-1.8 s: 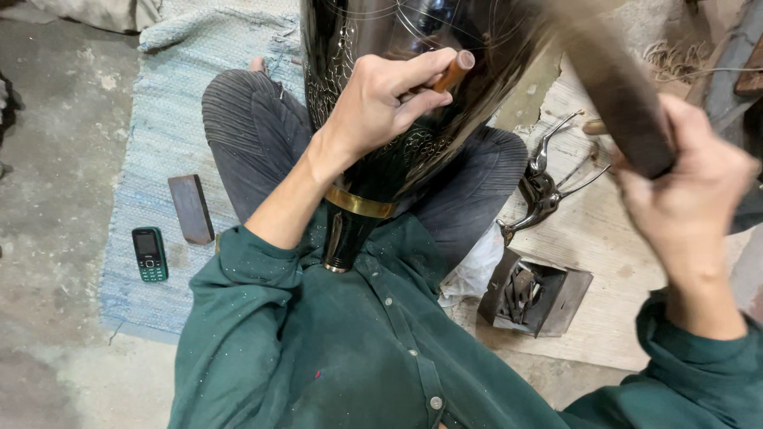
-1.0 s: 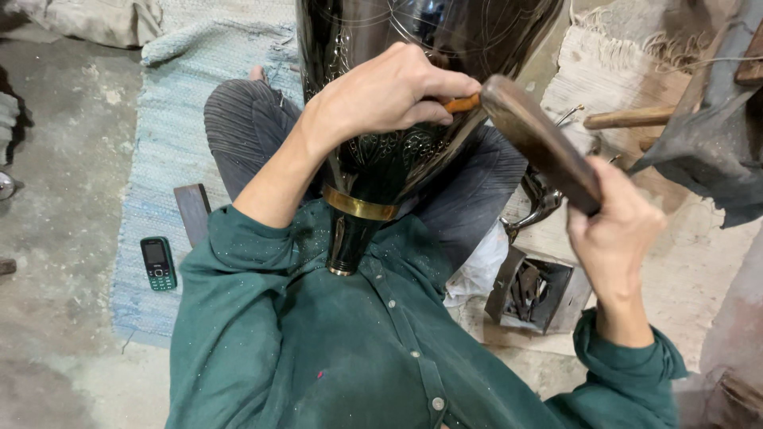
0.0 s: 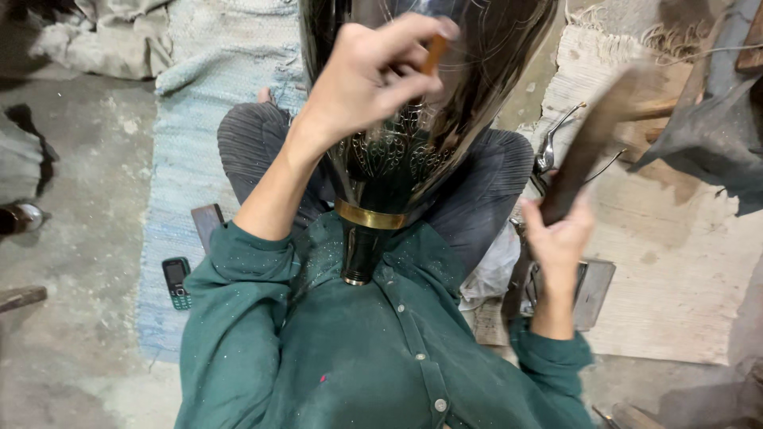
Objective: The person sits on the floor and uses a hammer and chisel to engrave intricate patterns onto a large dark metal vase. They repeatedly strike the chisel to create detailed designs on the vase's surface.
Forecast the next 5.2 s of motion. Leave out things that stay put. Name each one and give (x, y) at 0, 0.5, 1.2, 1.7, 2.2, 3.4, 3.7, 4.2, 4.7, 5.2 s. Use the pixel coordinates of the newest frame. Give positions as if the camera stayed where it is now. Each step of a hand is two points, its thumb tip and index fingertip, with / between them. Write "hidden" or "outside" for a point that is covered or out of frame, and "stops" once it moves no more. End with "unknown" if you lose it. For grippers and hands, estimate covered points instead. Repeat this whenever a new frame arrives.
orange-handled chisel: (432, 57) (481, 103) (446, 44) (468, 47) (500, 75) (522, 100) (510, 79) (463, 66) (488, 51) (478, 49)
flat dark wooden mallet stick: (587, 149) (511, 168) (529, 163) (573, 97) (615, 126) (586, 164) (649, 127) (594, 77) (677, 98) (582, 87)
left hand: (438, 84)/(452, 37) (469, 120)/(506, 83) (454, 63)/(466, 5) (470, 74)/(487, 15) (486, 99)/(529, 48) (502, 111)/(550, 86) (495, 97)/(534, 56) (471, 79)/(466, 45) (488, 74)/(511, 18) (487, 70)/(501, 10)
right hand: (521, 196)/(549, 184) (495, 214)/(521, 189) (498, 203)/(521, 187) (582, 158)/(610, 124) (595, 172)/(617, 161) (568, 190)/(593, 179) (636, 162)/(659, 132) (674, 121)/(674, 73) (644, 123)/(665, 86) (636, 137)/(640, 102)

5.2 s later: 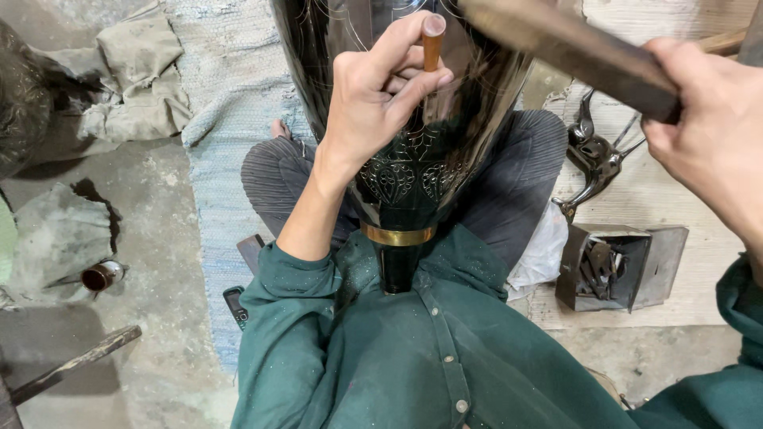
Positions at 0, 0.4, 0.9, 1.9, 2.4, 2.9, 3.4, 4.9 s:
orange-handled chisel: (430, 55) (445, 54) (425, 70) (442, 69) (496, 100) (502, 97) (448, 53) (447, 78)
flat dark wooden mallet stick: (578, 54) (675, 35) (624, 27) (592, 51) (606, 157) (661, 150) (594, 109) (573, 81)
left hand: (449, 71)/(439, 12) (453, 75)/(454, 22) (441, 77)/(422, 57) (458, 84)/(447, 48) (476, 117)/(520, 84) (480, 114)/(524, 82) (459, 83)/(471, 28) (452, 97)/(456, 48)
right hand: (658, 98)/(653, 57) (663, 71)/(668, 22) (668, 60)/(652, 12) (694, 80)/(690, 42) (586, 185)/(612, 166) (559, 191)/(589, 166) (599, 171)/(616, 145) (646, 121)/(666, 83)

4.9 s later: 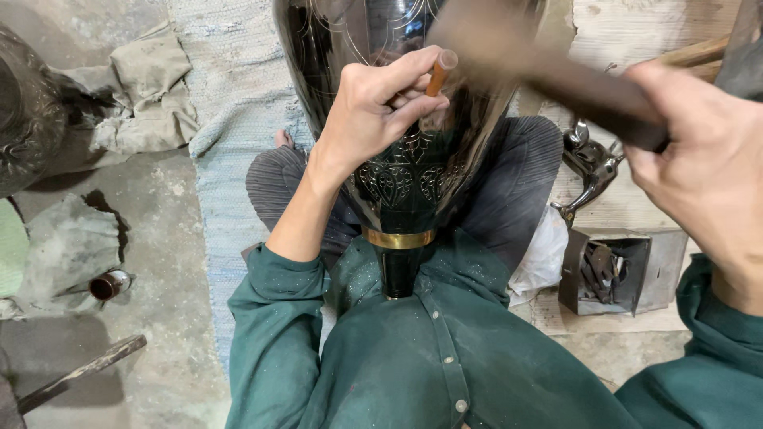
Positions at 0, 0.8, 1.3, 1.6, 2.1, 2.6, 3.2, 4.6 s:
orange-handled chisel: (436, 81) (461, 107) (483, 141) (480, 119) (476, 117) (431, 88) (401, 92) (424, 75)
flat dark wooden mallet stick: (554, 81) (613, 126) (544, 181) (525, 170) (562, 158) (616, 51) (520, 78) (589, 36)
left hand: (442, 100)/(444, 52) (456, 129)/(484, 87) (465, 150)/(505, 124) (461, 136)/(501, 108) (456, 135)/(497, 107) (438, 109)/(442, 62) (418, 97)/(406, 60) (433, 96)/(432, 45)
right hand: (625, 116)/(641, 79) (605, 166)/(631, 132) (549, 207)/(569, 188) (536, 218)/(553, 184) (561, 186)/(583, 167) (626, 119)/(635, 74) (624, 105)/(609, 56) (623, 87)/(627, 42)

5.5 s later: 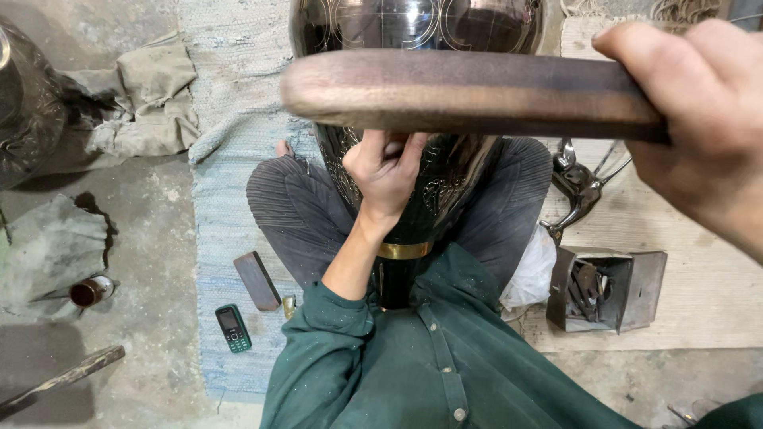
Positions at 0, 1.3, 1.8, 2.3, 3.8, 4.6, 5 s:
orange-handled chisel: hidden (463, 103) (487, 130) (489, 120) (410, 123) (443, 118) (438, 121)
flat dark wooden mallet stick: (483, 93) (574, 109) (548, 175) (569, 159) (552, 99) (544, 104) (547, 111)
left hand: (422, 125)/(405, 111) (469, 123)/(482, 82) (473, 140)/(508, 112) (474, 135)/(508, 106) (432, 122)/(410, 100) (452, 128)/(447, 89) (453, 130)/(444, 102)
right hand: (636, 97)/(608, 55) (632, 158)/(638, 122) (552, 210)/(572, 189) (570, 193)/(594, 176) (629, 130)/(626, 88) (633, 123)/(626, 78) (636, 132)/(629, 83)

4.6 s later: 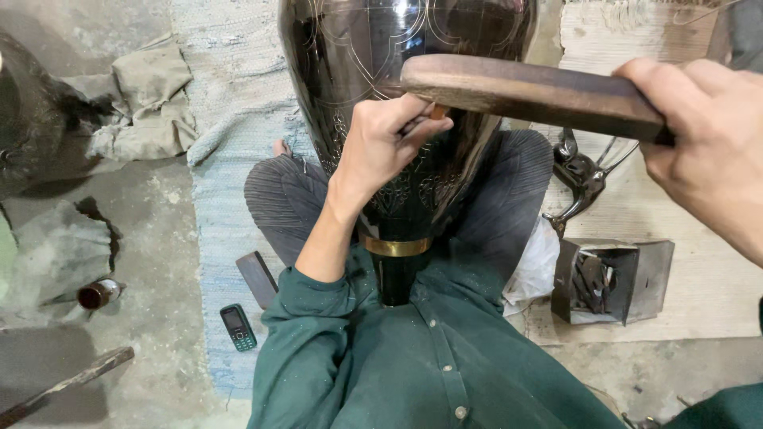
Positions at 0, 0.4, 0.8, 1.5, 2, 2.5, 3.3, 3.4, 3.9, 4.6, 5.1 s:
orange-handled chisel: (436, 112) (431, 116) (423, 116) (473, 115) (490, 139) (477, 118) (474, 123) (467, 128) (472, 140) (504, 159) (500, 171)
flat dark wooden mallet stick: (539, 95) (542, 102) (535, 81) (541, 159) (539, 182) (642, 128) (609, 130) (563, 152) (576, 185) (507, 203) (523, 211)
left hand: (446, 122)/(439, 82) (446, 125)/(436, 96) (438, 126)/(427, 105) (460, 137)/(489, 94) (470, 150)/(513, 126) (470, 138)/(498, 100) (462, 144)/(480, 110) (460, 145)/(480, 114) (454, 152)/(485, 129) (487, 175)/(530, 147) (480, 186)/(523, 163)
right hand: (632, 113)/(623, 65) (636, 122)/(627, 71) (637, 132)/(615, 86) (534, 203)/(557, 172) (541, 209)/(568, 194) (586, 190)/(610, 171) (605, 190)/(624, 153) (603, 192)/(620, 162) (573, 217)/(591, 185) (506, 241)/(525, 218) (517, 249)/(539, 234)

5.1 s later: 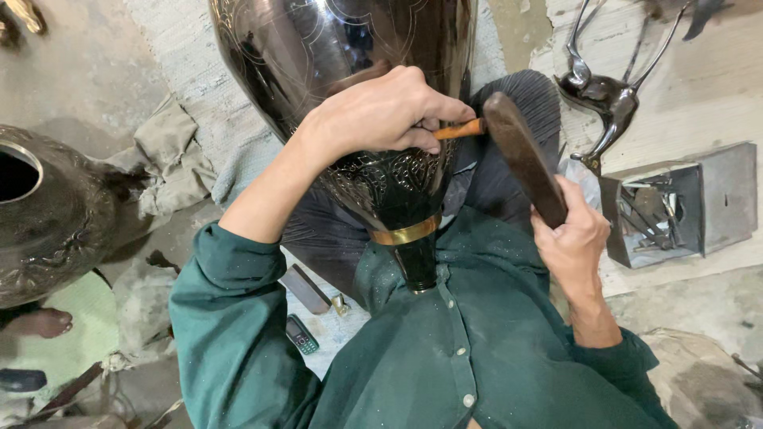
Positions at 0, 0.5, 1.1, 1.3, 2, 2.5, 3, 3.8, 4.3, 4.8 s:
orange-handled chisel: (455, 131) (450, 141) (447, 138) (446, 137) (428, 116) (421, 114) (420, 122) (440, 118) (445, 122) (417, 96)
flat dark wooden mallet stick: (526, 161) (570, 172) (517, 169) (517, 167) (527, 120) (531, 107) (545, 107) (532, 129) (594, 138) (572, 111)
left hand: (441, 154)/(476, 114) (435, 157)/(467, 125) (433, 159)/(467, 127) (433, 154)/(463, 121) (431, 133)/(440, 94) (428, 131)/(427, 97) (426, 139)/(424, 111) (441, 135)/(445, 104) (442, 147)/(441, 117) (426, 125)/(433, 81)
right hand: (531, 204)/(551, 181) (527, 212)/(546, 198) (529, 204)/(548, 182) (528, 206)/(546, 181) (579, 154)/(584, 117) (598, 149)/(587, 91) (591, 147)/(589, 102) (578, 164)/(594, 137) (558, 192)/(578, 169) (549, 176)/(570, 150)

